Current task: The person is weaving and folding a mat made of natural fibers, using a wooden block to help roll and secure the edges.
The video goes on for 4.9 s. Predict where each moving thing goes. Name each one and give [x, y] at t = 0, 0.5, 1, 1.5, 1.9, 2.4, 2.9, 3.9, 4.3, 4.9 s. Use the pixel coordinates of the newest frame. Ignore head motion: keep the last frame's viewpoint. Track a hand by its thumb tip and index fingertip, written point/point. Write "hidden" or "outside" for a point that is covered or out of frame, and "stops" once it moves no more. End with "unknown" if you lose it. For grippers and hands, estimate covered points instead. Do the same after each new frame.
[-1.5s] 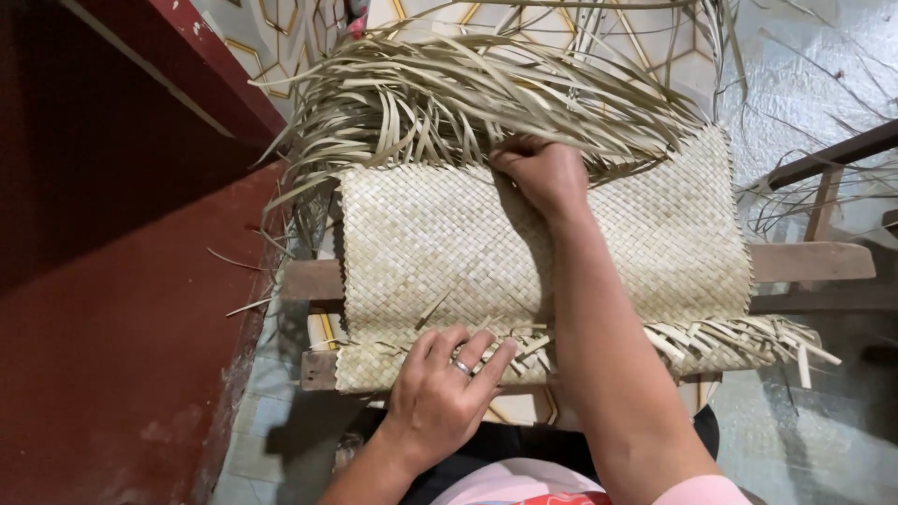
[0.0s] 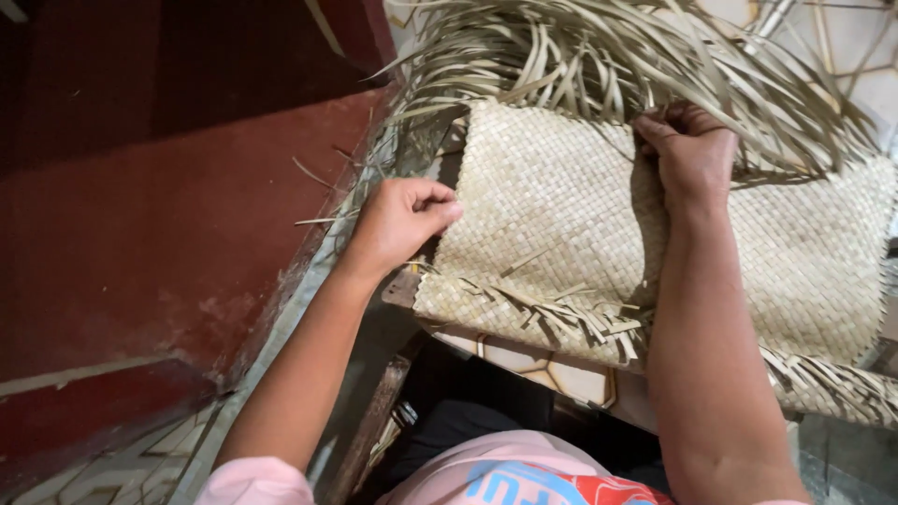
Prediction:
left hand: [455, 211]/[458, 200] [456, 205]/[455, 200] [457, 207]/[457, 217] [457, 217]/[449, 230] [458, 221]/[445, 235] [465, 215]/[450, 230] [453, 209]/[433, 238] [452, 248]/[447, 224] [454, 235]/[448, 223] [448, 233]/[446, 222]
right hand: [639, 118]/[648, 112] [656, 105]/[658, 107] [626, 124]/[633, 119] [640, 125]/[652, 115] [648, 114]/[659, 109] [646, 114]/[657, 106] [653, 109]/[677, 110] [619, 140]/[628, 119] [637, 124]/[640, 117] [639, 124]/[651, 122]

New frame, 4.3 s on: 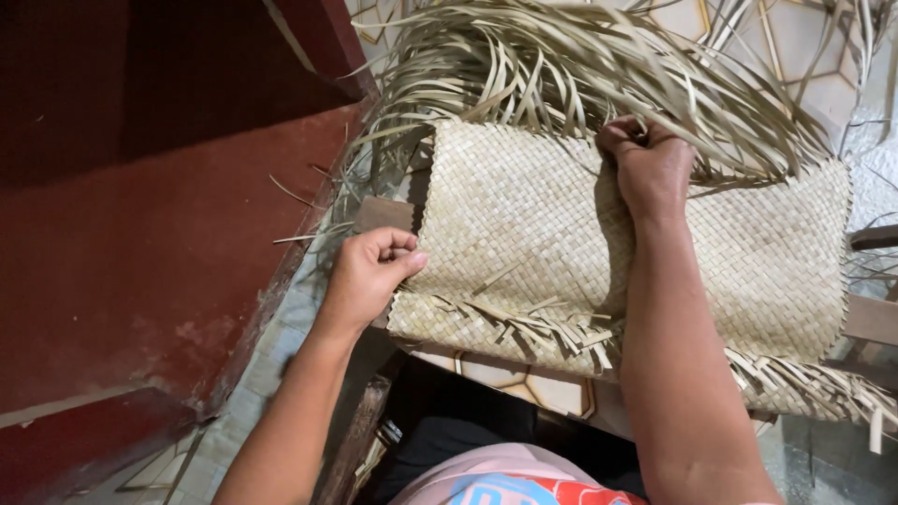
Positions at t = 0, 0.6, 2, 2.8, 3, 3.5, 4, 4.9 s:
left hand: [426, 256]/[420, 243] [420, 253]/[418, 243] [439, 222]/[436, 227] [427, 213]/[432, 215] [427, 218]/[428, 211] stops
right hand: [603, 137]/[605, 130] [605, 136]/[615, 135] [581, 142]/[582, 135] [618, 116]/[619, 117] [615, 121]/[622, 118] [602, 119]/[616, 113] [600, 124]/[610, 121] [549, 140]/[556, 129]

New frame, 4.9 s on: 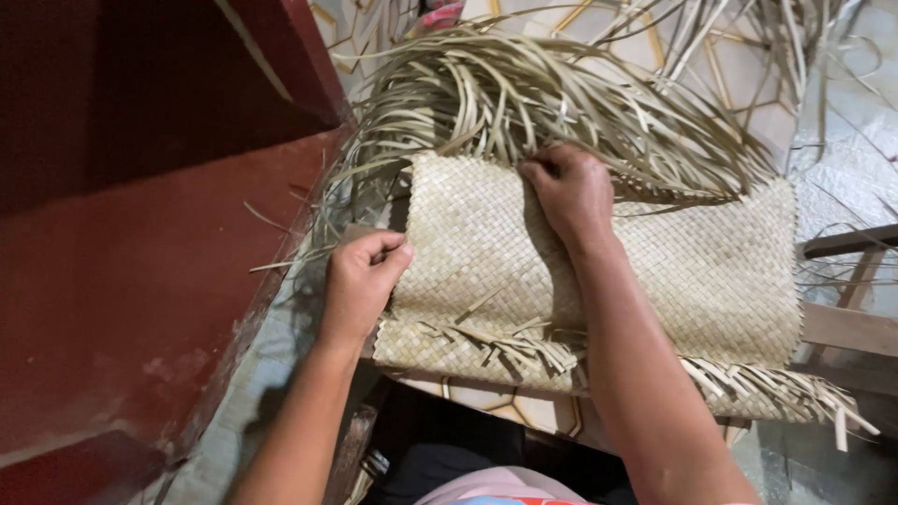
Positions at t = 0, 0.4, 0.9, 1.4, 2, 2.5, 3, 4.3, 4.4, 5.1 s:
woven straw mat with loose strands: [596, 262] [599, 262] [602, 265] [599, 267] [608, 272] [616, 281] stops
left hand: [412, 249]/[413, 241] [421, 244]/[416, 244] [405, 232]/[412, 234] [407, 285]/[401, 262] [412, 247]/[411, 248] [422, 222]/[414, 215] [389, 248]/[391, 242] [407, 253]/[405, 256] [406, 250]/[402, 253] [434, 202]/[414, 209]
right hand: [524, 167]/[530, 157] [542, 162]/[545, 161] [549, 155]/[559, 148] [548, 251]/[549, 218] [534, 249]/[546, 244] [497, 316]/[482, 291] [493, 314]/[479, 294] [497, 311]/[493, 295] [498, 313]/[493, 294] [508, 314]/[500, 294]

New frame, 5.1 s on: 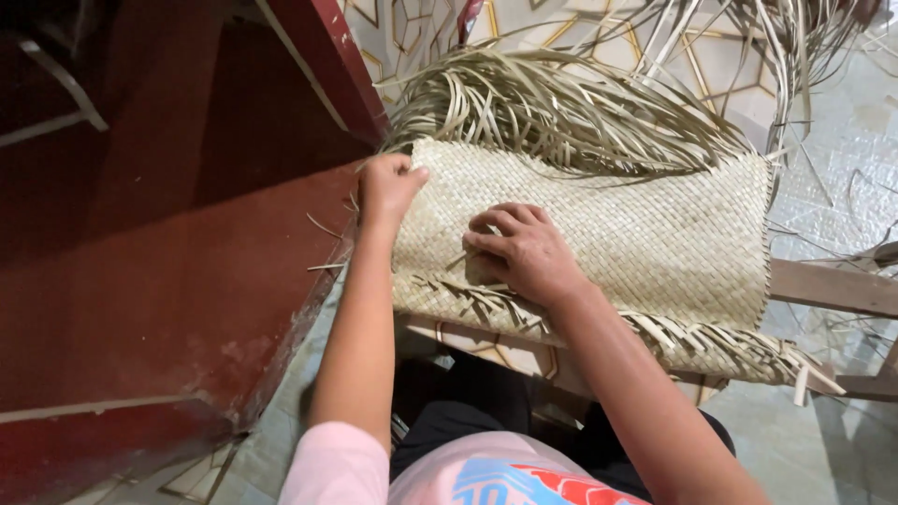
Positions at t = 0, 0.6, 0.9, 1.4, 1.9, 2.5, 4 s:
woven straw mat with loose strands: [582, 236] [570, 231] [575, 234] [577, 232] [560, 228] [544, 225] [563, 223]
left hand: [426, 176]/[410, 181] [411, 138]/[405, 135] [519, 228]/[524, 186] [576, 277]/[569, 225] [581, 345]/[585, 302] [626, 355]/[648, 291] [608, 351]/[650, 277]
right hand: [477, 260]/[468, 240] [489, 240]/[484, 226] [560, 200]/[542, 185] [614, 289]/[633, 257] [775, 279]/[773, 278] [710, 280]/[747, 283] [613, 268]/[663, 251]

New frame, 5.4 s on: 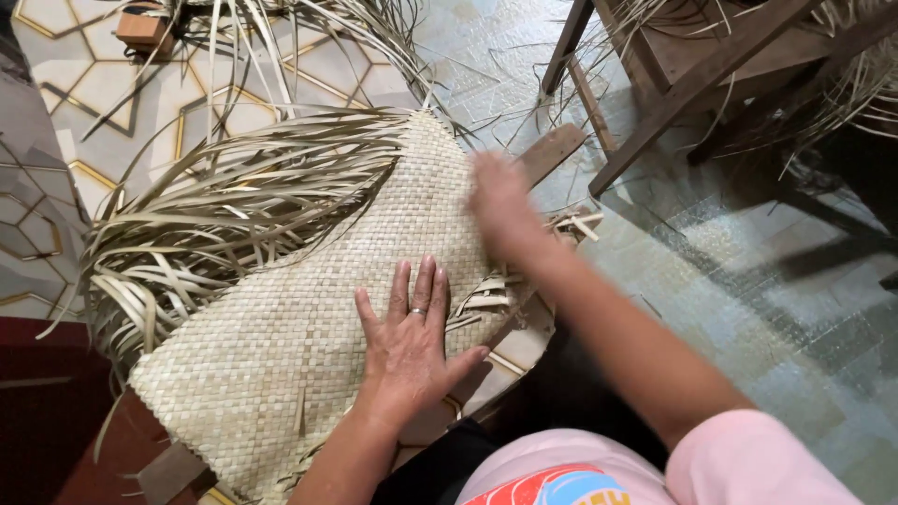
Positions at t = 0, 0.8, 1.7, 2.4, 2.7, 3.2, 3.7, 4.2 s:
woven straw mat with loose strands: [344, 302] [350, 294] [364, 302] [361, 297] [361, 306] stops
narrow wooden slat: [417, 382] [417, 382] [417, 382] [419, 375] [416, 369] [419, 359] [427, 382] [426, 392]
left hand: [487, 346]/[440, 269] [485, 352]/[440, 270] [430, 411]/[408, 380] [403, 420]/[413, 395] [402, 425]/[415, 400] [441, 394]/[389, 374] [434, 397]/[412, 383] [418, 406]/[430, 392]
right hand: [478, 197]/[472, 179] [475, 181]/[482, 186] [480, 311]/[466, 295] [570, 229]/[571, 217] [559, 224]/[567, 216] [550, 212]/[556, 208] [565, 220]/[564, 217] [589, 237]/[561, 226]

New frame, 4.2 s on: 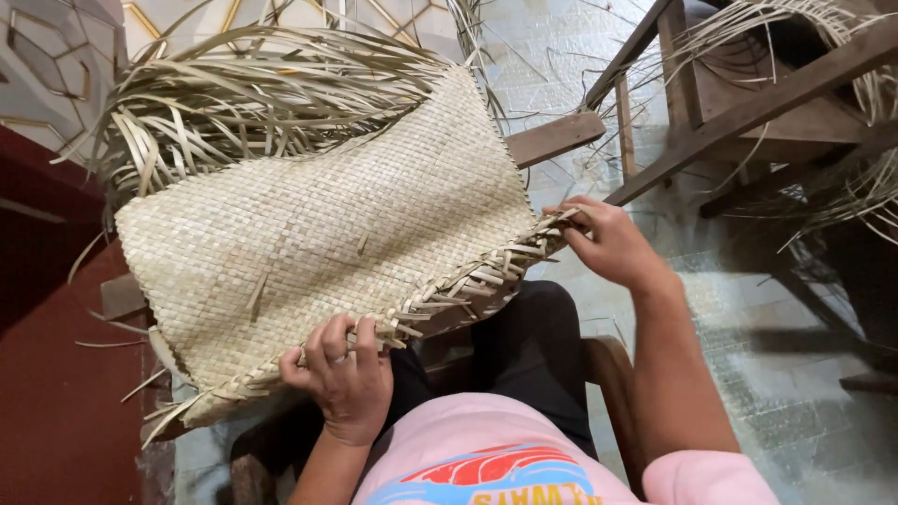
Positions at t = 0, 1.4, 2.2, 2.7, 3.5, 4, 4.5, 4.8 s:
narrow wooden slat: [372, 337] [372, 347] [377, 354] [377, 353] [388, 349] [373, 325] [392, 312] [390, 306]
left hand: [356, 336]/[370, 325] [403, 341]/[418, 330] [408, 344]/[431, 331] [408, 334]/[420, 323] [404, 330]/[402, 321] [399, 314]/[366, 315] [389, 314]/[361, 281] [344, 333]/[330, 321]
right hand: [569, 236]/[546, 218] [545, 259]/[545, 235] [542, 255]/[542, 243] [520, 315]/[534, 259] [484, 322]/[495, 271] [473, 277]/[502, 248] [477, 254]/[487, 237] [484, 248]/[491, 232]

